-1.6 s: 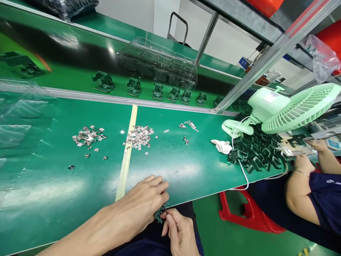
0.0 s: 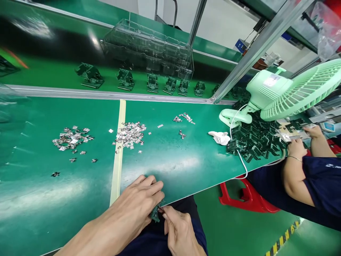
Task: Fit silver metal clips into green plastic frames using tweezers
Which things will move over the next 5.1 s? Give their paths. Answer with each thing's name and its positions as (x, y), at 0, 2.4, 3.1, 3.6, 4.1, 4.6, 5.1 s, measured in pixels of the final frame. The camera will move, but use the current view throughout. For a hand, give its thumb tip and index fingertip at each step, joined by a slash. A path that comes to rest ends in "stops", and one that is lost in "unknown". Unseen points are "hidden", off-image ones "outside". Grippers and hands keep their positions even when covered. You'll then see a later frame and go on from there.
metal tweezers: (161, 210) hidden (186, 145) (184, 128) (188, 133) (165, 180) (160, 187)
green plastic frame: (156, 212) (56, 64) stops
green plastic frame: hidden hidden hidden (140, 180) (139, 185) (139, 194) (133, 205)

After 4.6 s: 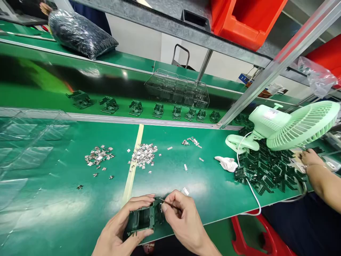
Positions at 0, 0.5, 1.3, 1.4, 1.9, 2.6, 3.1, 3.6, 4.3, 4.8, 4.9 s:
metal tweezers: (170, 205) (165, 213) (151, 219) (151, 221) (155, 174) (151, 200) (156, 200) (161, 193) (154, 223) (159, 200) (158, 200)
green plastic frame: (145, 217) (139, 228) (131, 224) (131, 223) (131, 215) (141, 215) (145, 217) (146, 203) (146, 203) (144, 210) (143, 211)
left hand: (149, 223)/(148, 207) (143, 235)/(147, 216) (124, 225)/(133, 209) (124, 224)/(133, 208) (138, 214)/(132, 206) (145, 220)/(141, 191) (145, 225)/(147, 196) (107, 174)/(110, 177) (136, 221)/(139, 221) (143, 204)/(150, 184) (143, 205)/(151, 185)
right hand: (163, 206)/(167, 215) (158, 214)/(163, 218) (155, 225)/(143, 222) (155, 226)/(144, 220) (154, 179)/(151, 179) (152, 203)/(150, 210) (157, 201)/(154, 205) (156, 193)/(156, 189) (148, 218)/(148, 225) (154, 201)/(154, 208) (153, 201)/(154, 208)

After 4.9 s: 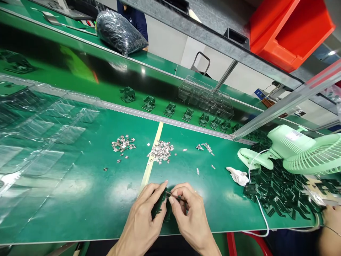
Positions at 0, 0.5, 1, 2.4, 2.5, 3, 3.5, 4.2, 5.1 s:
metal tweezers: (177, 197) (178, 196) (181, 198) (183, 203) (184, 201) (180, 202) (183, 202) (183, 199) (183, 198)
green plastic frame: (163, 204) (165, 205) (168, 204) (169, 206) (168, 206) (168, 206) (169, 207) stops
left hand: (162, 198)/(171, 181) (164, 199)/(172, 183) (165, 199)/(175, 183) (165, 202)/(177, 185) (166, 202)/(178, 186) (166, 203)/(177, 186) (166, 203)/(177, 185) stops

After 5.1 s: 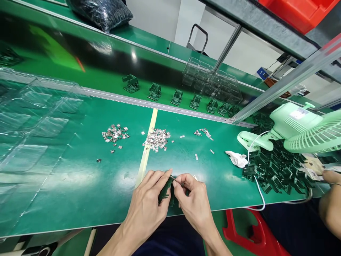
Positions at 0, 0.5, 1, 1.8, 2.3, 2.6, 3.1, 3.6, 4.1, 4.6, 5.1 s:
metal tweezers: (181, 183) (181, 188) (180, 192) (181, 192) (183, 194) (182, 195) (183, 201) (186, 189) (180, 223) (177, 219) (176, 217)
green plastic frame: (168, 190) (168, 193) (170, 197) (174, 199) (175, 197) (174, 196) (178, 199) (180, 200) (180, 215) (178, 218) (176, 217)
left hand: (165, 187)/(173, 170) (164, 189)/(176, 171) (165, 190)/(175, 174) (167, 191)/(176, 176) (168, 192)/(177, 176) (168, 191)/(177, 175) (168, 194)/(178, 177) (175, 206)/(179, 172) (165, 212)/(173, 213) (165, 217)/(176, 215) (162, 217)/(173, 214)
right hand: (175, 182)/(175, 189) (175, 186)/(174, 190) (175, 190)/(173, 194) (175, 190)/(173, 194) (176, 191)/(174, 192) (176, 188)/(174, 192) (176, 192)/(174, 195) (177, 185)/(176, 189) (185, 229)/(175, 232) (179, 221)/(168, 227) (184, 231)/(171, 218)

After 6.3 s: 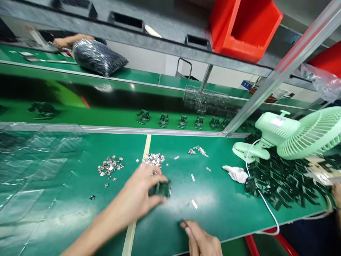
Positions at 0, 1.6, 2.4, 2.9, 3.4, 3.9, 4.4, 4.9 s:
metal tweezers: hidden (194, 198) (168, 249) (173, 215) (169, 217) (162, 231) (160, 228) (167, 177)
green plastic frame: (161, 189) (127, 121) stops
green plastic frame: hidden hidden (145, 218) (144, 227) (143, 240) (142, 236) (142, 227) (140, 224)

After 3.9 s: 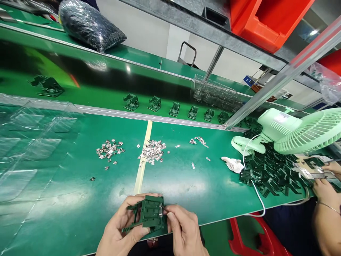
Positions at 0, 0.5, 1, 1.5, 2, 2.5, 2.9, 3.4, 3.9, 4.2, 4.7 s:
metal tweezers: (166, 211) (162, 208) (169, 163) (165, 161) (163, 195) (167, 197) (160, 197) (169, 184) (158, 228) (173, 204) (174, 193)
green plastic frame: (148, 215) (147, 207) (143, 204) (143, 202) (154, 207) (158, 211) (156, 208) (161, 194) (161, 194) (161, 194) (162, 203)
small silver metal clip: (92, 178) (92, 178) (92, 178) (92, 178) (92, 178) (92, 178) (92, 178) (119, 197) (152, 221) hidden hidden
left hand: (147, 220)/(147, 202) (145, 210)/(148, 197) (152, 203)/(143, 191) (152, 207)/(143, 181) (163, 214)/(155, 182) (164, 218)/(158, 186) (164, 224)/(159, 186) (90, 176)/(93, 181) (148, 214)/(146, 231) (157, 202)/(156, 184) (159, 198)/(166, 181)
right hand: (171, 212)/(162, 218) (168, 217)/(157, 212) (168, 165)/(166, 166) (164, 160)/(163, 163) (165, 197)/(162, 200) (168, 198)/(166, 204) (166, 195)/(163, 200) (170, 187)/(168, 185) (156, 220)/(153, 227) (173, 205)/(168, 210) (170, 193)/(169, 200)

